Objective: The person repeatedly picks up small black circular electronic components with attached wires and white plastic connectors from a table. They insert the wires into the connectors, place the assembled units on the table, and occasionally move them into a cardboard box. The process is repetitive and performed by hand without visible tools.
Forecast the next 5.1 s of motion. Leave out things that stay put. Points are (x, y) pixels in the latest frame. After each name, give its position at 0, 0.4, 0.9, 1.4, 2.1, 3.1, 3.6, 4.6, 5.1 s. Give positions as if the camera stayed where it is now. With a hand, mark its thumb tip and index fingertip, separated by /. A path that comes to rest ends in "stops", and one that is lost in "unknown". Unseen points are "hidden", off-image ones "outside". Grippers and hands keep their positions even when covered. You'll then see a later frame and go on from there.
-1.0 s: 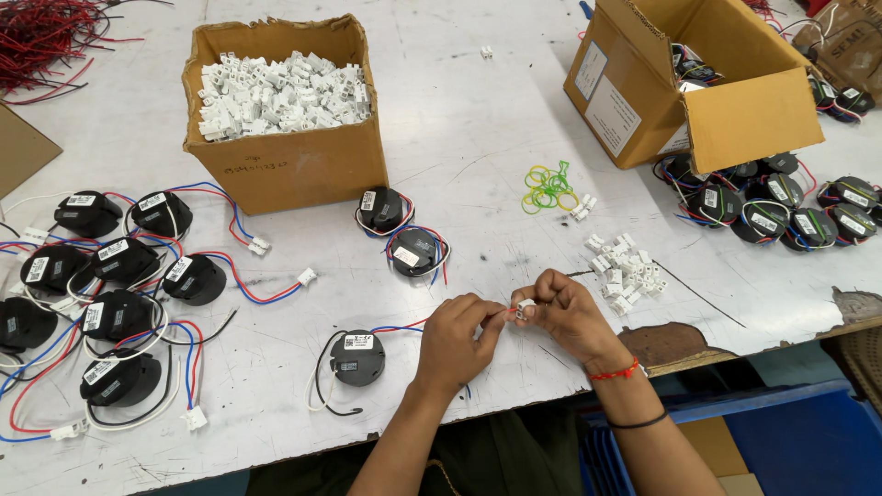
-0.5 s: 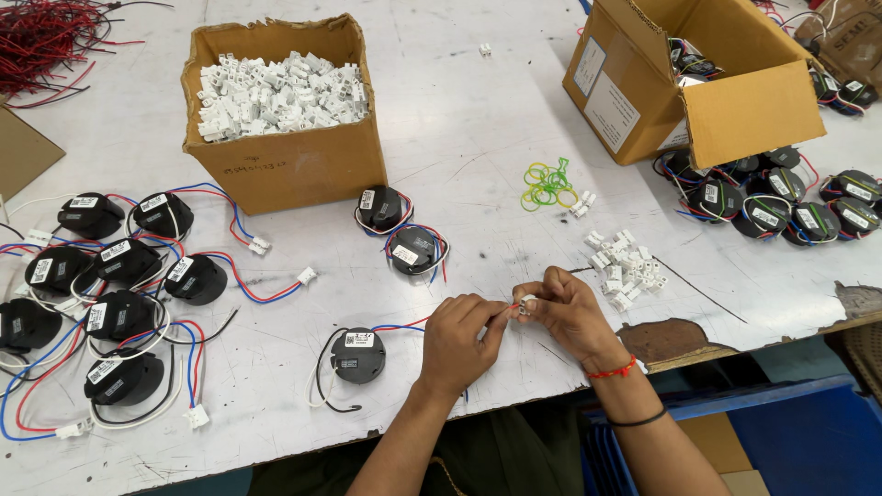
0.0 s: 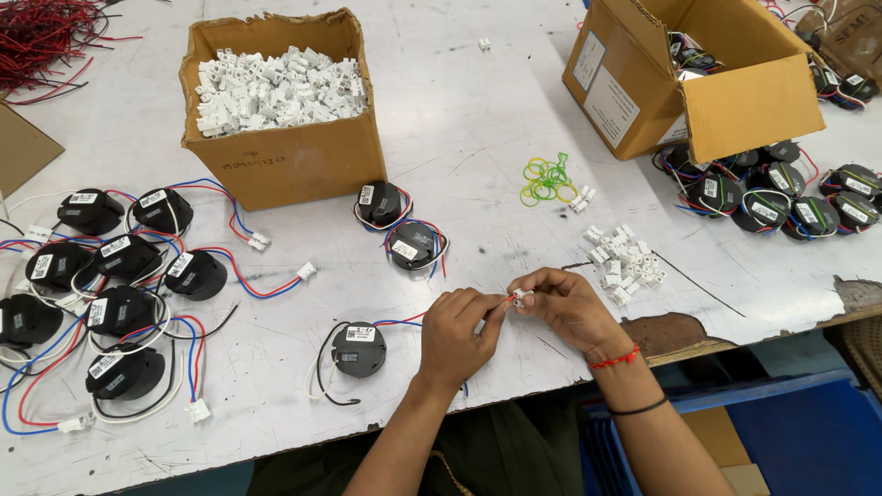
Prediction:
black round component with wires: (358, 349) (358, 349) (358, 349) (358, 349) (358, 349) (358, 349) (209, 346) (162, 344) (162, 344)
white plastic connector: (522, 298) (524, 296) (518, 294) (523, 290) (514, 303) (514, 303) (342, 299) (293, 262) (293, 262)
black round component with wires: (412, 244) (412, 244) (412, 244) (412, 244) (412, 244) (412, 244) (412, 244) (461, 307) (465, 305)
left hand: (506, 306)/(499, 305) (510, 311)/(503, 310) (491, 305)/(490, 294) (473, 378)/(476, 370) (493, 326)/(487, 320) (497, 325)/(494, 320) (329, 318)/(317, 315) (467, 321)/(461, 269) (444, 336)/(463, 326)
right hand: (529, 297)/(527, 290) (529, 301)/(546, 288) (524, 294)/(536, 287) (527, 287)/(534, 280) (520, 313)/(516, 296) (519, 313)/(528, 293) (546, 275)/(536, 272) (492, 322)/(489, 289) (498, 316)/(499, 308)

